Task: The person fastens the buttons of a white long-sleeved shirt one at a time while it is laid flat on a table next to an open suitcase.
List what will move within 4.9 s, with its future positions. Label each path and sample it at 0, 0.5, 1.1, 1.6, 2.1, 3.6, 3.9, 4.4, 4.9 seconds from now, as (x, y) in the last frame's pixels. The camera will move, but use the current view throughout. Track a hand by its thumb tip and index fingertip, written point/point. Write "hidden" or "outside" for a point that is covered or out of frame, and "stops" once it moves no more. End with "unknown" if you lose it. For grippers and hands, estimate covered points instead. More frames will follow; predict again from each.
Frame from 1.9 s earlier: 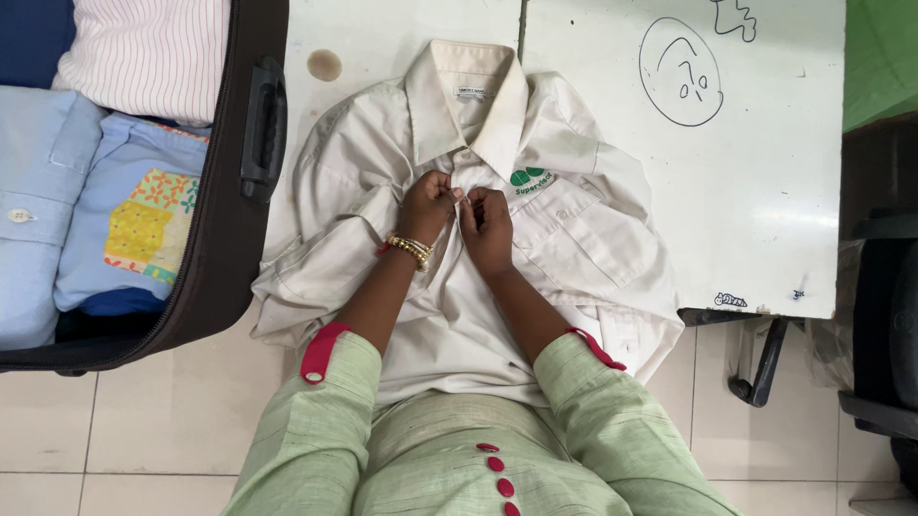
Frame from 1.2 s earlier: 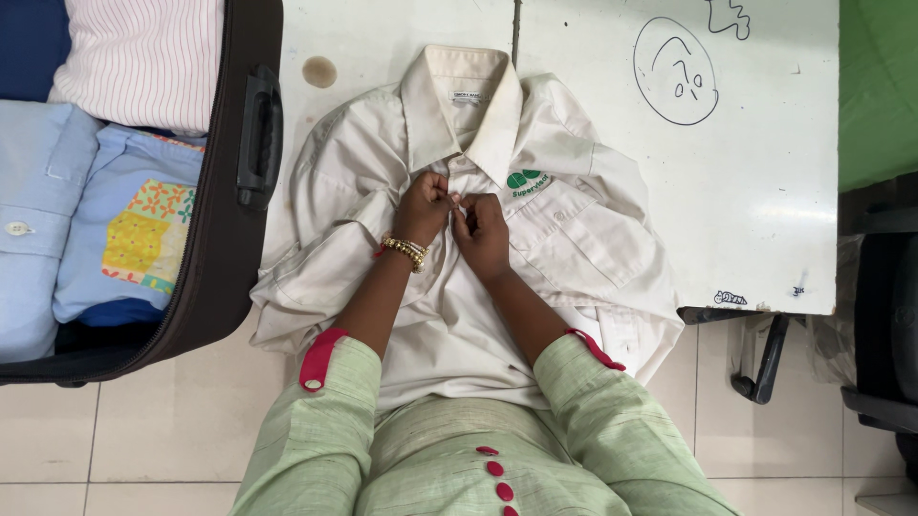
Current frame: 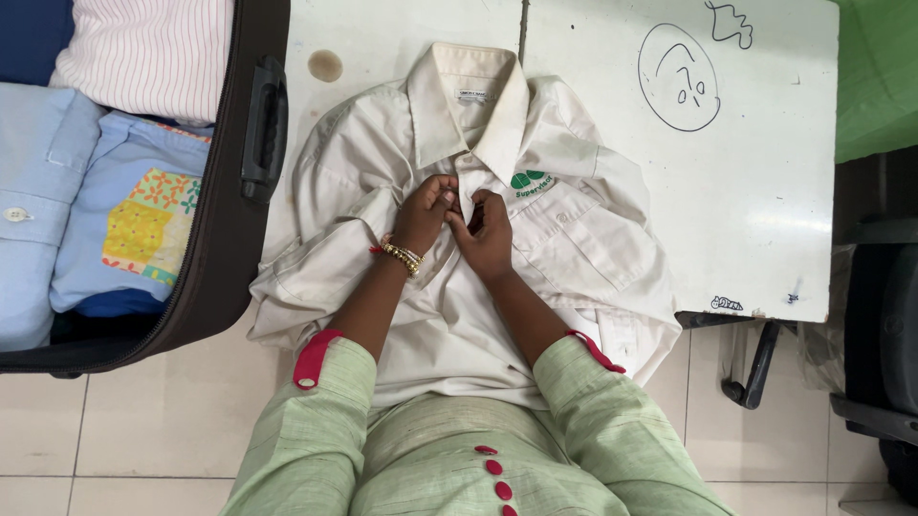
left hand: (453, 195)/(460, 187) (463, 210)/(462, 200) (463, 209)/(458, 201) (462, 212)/(460, 202) (461, 211)/(459, 202) (459, 206)/(460, 195) stops
right hand: (451, 216)/(475, 203) (474, 210)/(477, 205) (472, 211)/(472, 208) (472, 213)/(473, 205) (473, 216)/(474, 208) (463, 210)/(468, 203) (468, 207)/(471, 200) stops

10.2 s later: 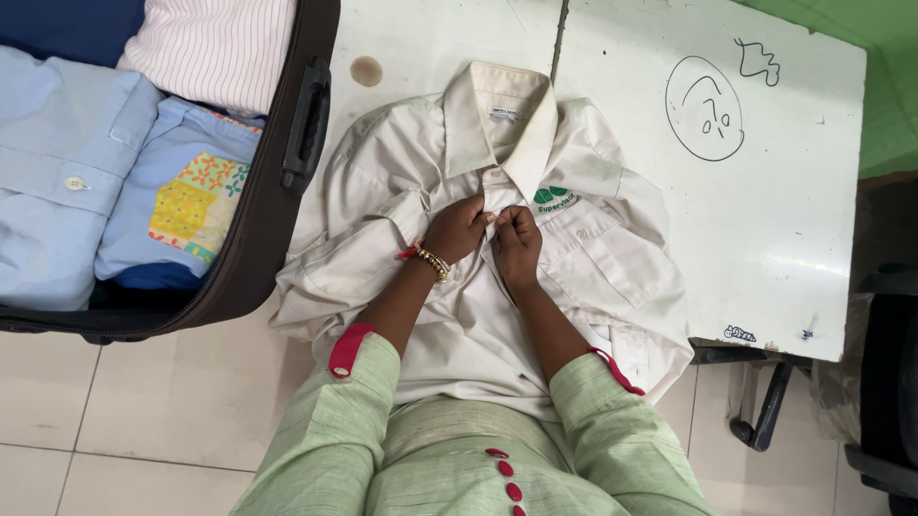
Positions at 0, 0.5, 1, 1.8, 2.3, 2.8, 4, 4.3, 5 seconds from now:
white long-sleeved shirt: (483, 258) (486, 258) (483, 258) (477, 256) (489, 243) (492, 241) (493, 245) (495, 246) (487, 248)
left hand: (494, 215)/(484, 215) (490, 217)/(480, 212) (487, 215)/(476, 210) (481, 209)/(475, 210) (513, 143)/(514, 121) (474, 198)/(481, 181) (491, 244)/(487, 239) stops
right hand: (501, 218)/(500, 220) (499, 216)/(500, 221) (493, 219)/(492, 219) (480, 262)/(506, 220) (532, 236)/(538, 231) (510, 239)/(512, 230) (512, 237)/(513, 233) (531, 222)/(533, 219) (493, 238)/(501, 238)

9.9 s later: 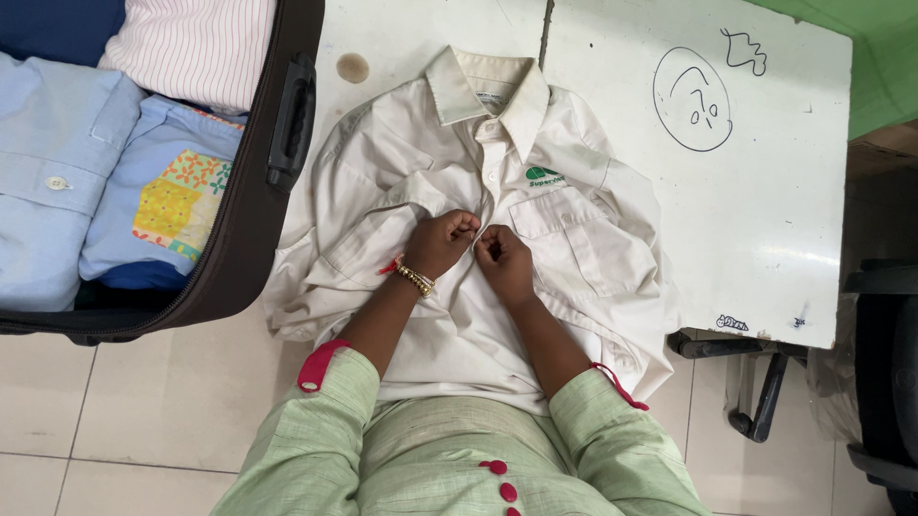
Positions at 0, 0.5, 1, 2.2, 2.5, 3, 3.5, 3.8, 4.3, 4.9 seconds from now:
left hand: (472, 233)/(474, 223) (478, 236)/(473, 226) (477, 234)/(471, 222) (478, 231)/(462, 239) (476, 231)/(461, 239) (481, 241)/(464, 239) (477, 238)/(468, 233) stops

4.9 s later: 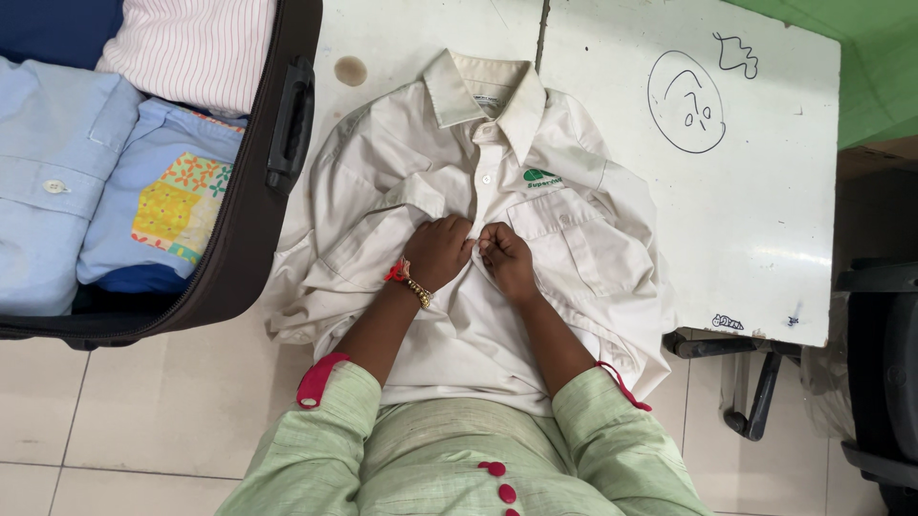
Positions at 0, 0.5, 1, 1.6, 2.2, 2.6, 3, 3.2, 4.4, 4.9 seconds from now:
white long-sleeved shirt: (475, 245) (475, 246) (474, 246) (470, 244) (487, 235) stops
left hand: (472, 244)/(466, 231) (476, 252)/(464, 232) (477, 247)/(463, 240) (482, 226)/(466, 225) (503, 168)/(496, 144) (475, 199)/(476, 189) (446, 218)/(448, 216) (454, 221)/(457, 215) (490, 254)/(484, 246) (488, 247)/(485, 242)
right hand: (481, 242)/(480, 243) (481, 240)/(478, 244) (484, 242)/(477, 242) (504, 272)/(504, 260) (517, 229)/(520, 223) (512, 234)/(513, 229) (512, 232)/(512, 227) (512, 230)/(512, 222) (493, 248)/(501, 248) (494, 253)/(501, 248)

